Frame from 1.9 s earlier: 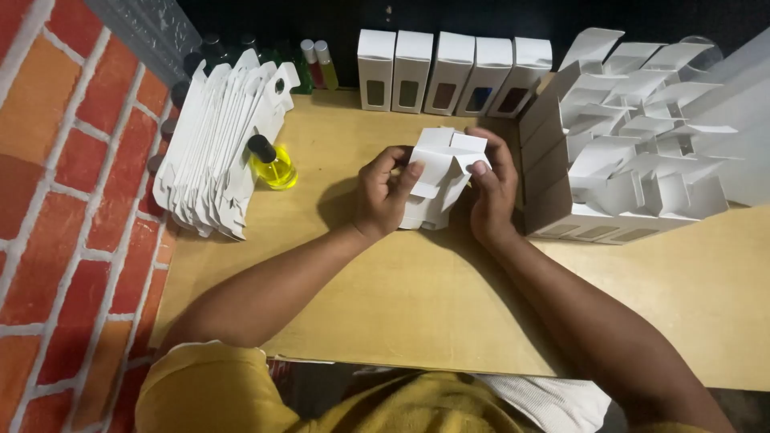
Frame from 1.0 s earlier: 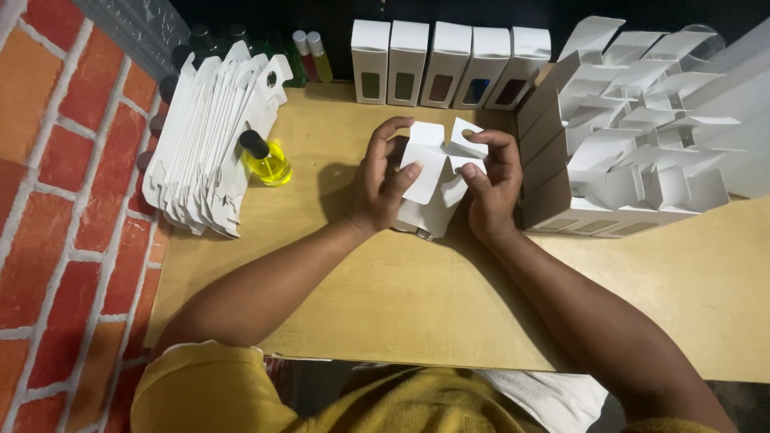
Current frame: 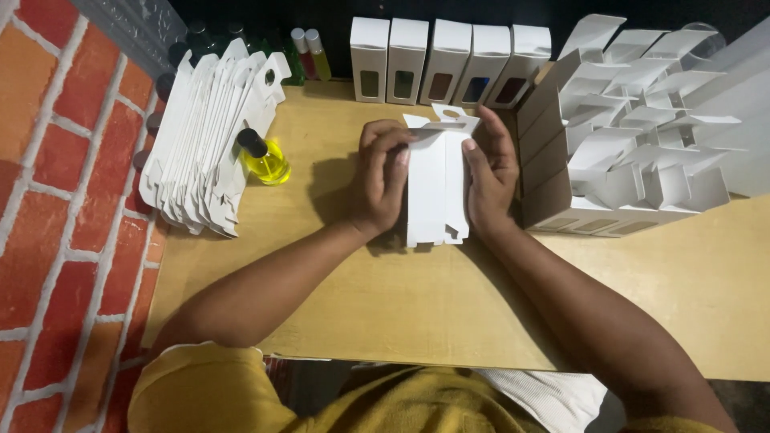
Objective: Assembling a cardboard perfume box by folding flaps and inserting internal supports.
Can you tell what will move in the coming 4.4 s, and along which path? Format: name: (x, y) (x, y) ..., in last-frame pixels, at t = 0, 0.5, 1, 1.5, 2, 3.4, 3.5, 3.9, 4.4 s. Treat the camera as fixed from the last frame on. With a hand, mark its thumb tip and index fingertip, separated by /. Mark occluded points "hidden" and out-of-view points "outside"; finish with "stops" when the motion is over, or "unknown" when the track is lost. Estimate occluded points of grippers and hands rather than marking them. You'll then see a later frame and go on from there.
white cardboard perfume box: (437, 180) (462, 180) (434, 166) (412, 148) (431, 158) (446, 160) (449, 156) (437, 138) (442, 138)
left hand: (401, 154)/(412, 138) (460, 215)/(481, 183) (426, 211)/(430, 164) (413, 161)/(400, 136) (428, 182)/(419, 144) (427, 168)/(435, 143) (422, 167)/(434, 147) (417, 153)/(427, 133) (418, 154)/(430, 134)
right hand: (469, 144)/(485, 110) (476, 151)/(481, 115) (435, 188)/(426, 156) (445, 164)/(457, 159) (427, 203)/(448, 158) (436, 192)/(429, 171) (433, 196)/(442, 157) (447, 173)/(463, 128) (444, 165)/(465, 137)

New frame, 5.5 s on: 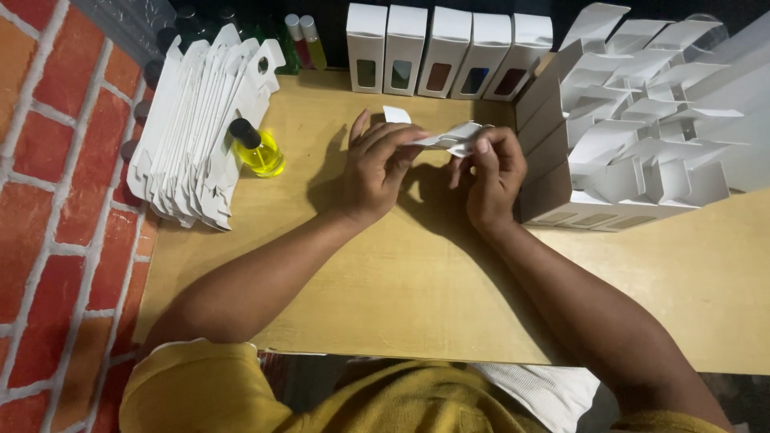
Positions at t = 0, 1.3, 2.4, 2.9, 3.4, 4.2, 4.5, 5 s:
white cardboard perfume box: (443, 138) (413, 198) (415, 200) (410, 202) (412, 189) (421, 148) (413, 147) (412, 147)
left hand: (417, 151)/(426, 133) (411, 145)/(405, 133) (410, 165)/(410, 137) (412, 167)/(404, 145) (399, 126)/(394, 126) (415, 204)/(418, 165) (422, 215)/(409, 178) (411, 209)/(412, 181)
right hand: (485, 141)/(477, 144) (420, 159)/(434, 125) (418, 165)/(430, 142) (421, 169)/(430, 173) (431, 153)/(458, 100) (431, 156)/(426, 144) (436, 176)/(424, 159) (440, 176)/(425, 152)

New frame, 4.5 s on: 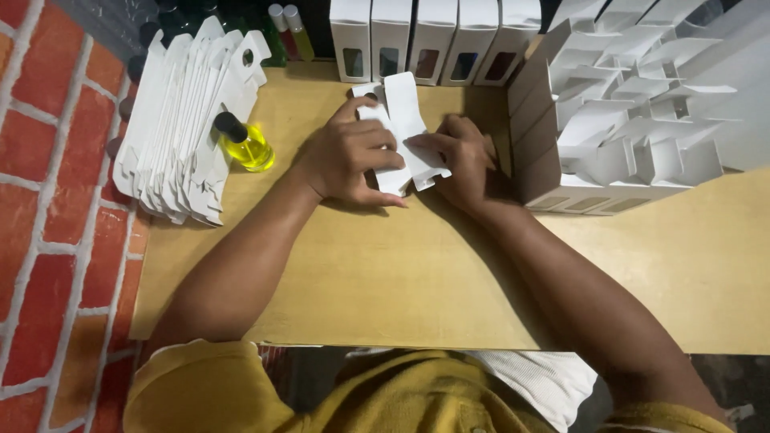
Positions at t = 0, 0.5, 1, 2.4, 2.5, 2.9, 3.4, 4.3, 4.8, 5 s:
white cardboard perfume box: (403, 135) (402, 135) (397, 137) (389, 138) (390, 139) (390, 137) (407, 141) (423, 219) (447, 171) (439, 172)
left hand: (413, 203)/(398, 166) (402, 197)/(402, 169) (394, 168)/(387, 166) (393, 175)/(396, 155) (393, 169)/(398, 154) (378, 124)/(380, 124) (403, 175)/(401, 133) (392, 184)/(410, 176) (428, 227)/(436, 141) (434, 206)/(435, 137)
right hand: (428, 164)/(415, 146) (432, 165)/(416, 140) (420, 181)/(409, 146) (412, 169)/(413, 142) (410, 167)/(414, 144) (416, 150)/(412, 151) (477, 149)/(441, 147) (404, 194)/(411, 186) (444, 207)/(430, 130) (447, 189)/(429, 129)

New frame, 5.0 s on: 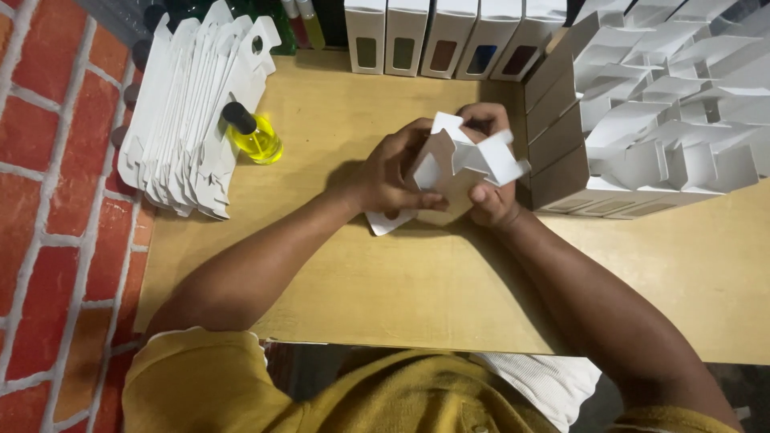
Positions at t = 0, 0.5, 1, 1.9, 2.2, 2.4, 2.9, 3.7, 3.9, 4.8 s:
white cardboard perfume box: (455, 172) (438, 157) (449, 166) (430, 166) (431, 182) (431, 182) (425, 174) (423, 183) (423, 182) (426, 174)
left hand: (449, 207)/(452, 136) (450, 209)/(446, 163) (430, 203)/(455, 132) (448, 203)/(449, 105) (438, 218)/(445, 116) (439, 214)/(446, 119) (432, 210)/(437, 115) (427, 220)/(439, 114) (427, 216)/(440, 114) (383, 159)/(453, 120)
right hand: (463, 190)/(446, 127) (467, 167)/(442, 117) (485, 150)/(471, 81) (445, 201)/(447, 141) (434, 214)/(440, 166) (446, 219)/(440, 165) (464, 190)/(451, 151) (461, 202)/(432, 183) (461, 198)/(434, 182) (432, 207)/(438, 164)

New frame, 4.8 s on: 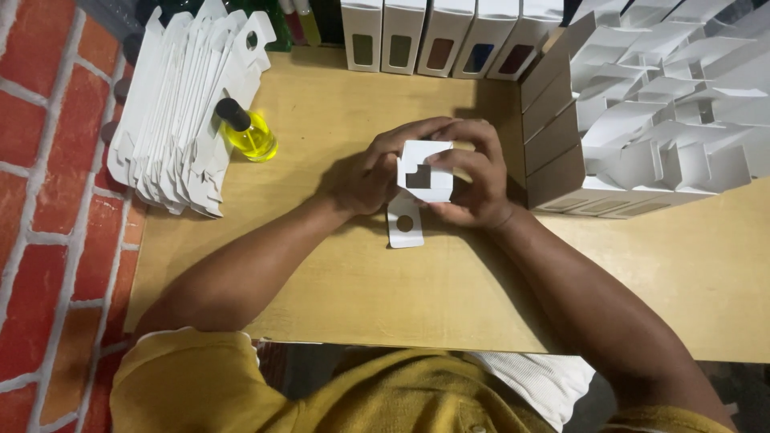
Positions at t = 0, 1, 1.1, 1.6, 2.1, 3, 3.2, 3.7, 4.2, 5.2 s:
white cardboard perfume box: (423, 173) (413, 169) (416, 164) (426, 155) (426, 155) (427, 161) (431, 164) (430, 166) (428, 168) (421, 151)
left hand: (381, 157)/(451, 119) (398, 166)/(436, 101) (393, 171)/(434, 100) (436, 188)/(435, 114) (433, 186)/(435, 117) (430, 194)/(435, 124) (435, 200)/(437, 131) (436, 205)/(437, 131) (434, 204)/(440, 135) (415, 185)/(422, 116)
right hand: (429, 206)/(435, 163) (424, 203)/(419, 157) (419, 194)/(421, 150) (465, 179)/(437, 155) (452, 179)/(437, 143) (457, 183)/(441, 158) (460, 177)/(450, 139) (454, 177)/(444, 125) (445, 177)/(446, 126) (437, 180)/(432, 147)

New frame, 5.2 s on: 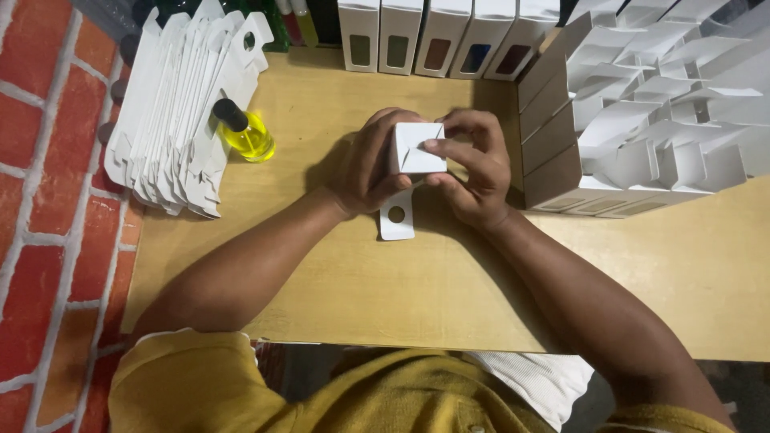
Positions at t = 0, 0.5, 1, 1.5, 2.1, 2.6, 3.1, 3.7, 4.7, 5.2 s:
white cardboard perfume box: (417, 149) (416, 145) (416, 145) (415, 139) (440, 156) (435, 163) (414, 122) (412, 114) (417, 111) (399, 118)
left hand: (412, 183)/(419, 115) (411, 177)/(417, 111) (404, 180)/(416, 114) (411, 166)/(414, 105) (393, 133)/(414, 119) (434, 181)/(431, 115) (410, 164)/(400, 112) (411, 160)/(394, 105) (420, 155)/(395, 131) (415, 165)/(405, 145)
right hand: (433, 178)/(428, 145) (426, 172)/(421, 157) (426, 170)/(437, 151) (416, 166)/(456, 92) (470, 133)/(475, 83) (448, 127)/(440, 92) (444, 166)/(454, 121) (434, 173)/(473, 109) (421, 178)/(443, 124) (424, 191)/(407, 154)

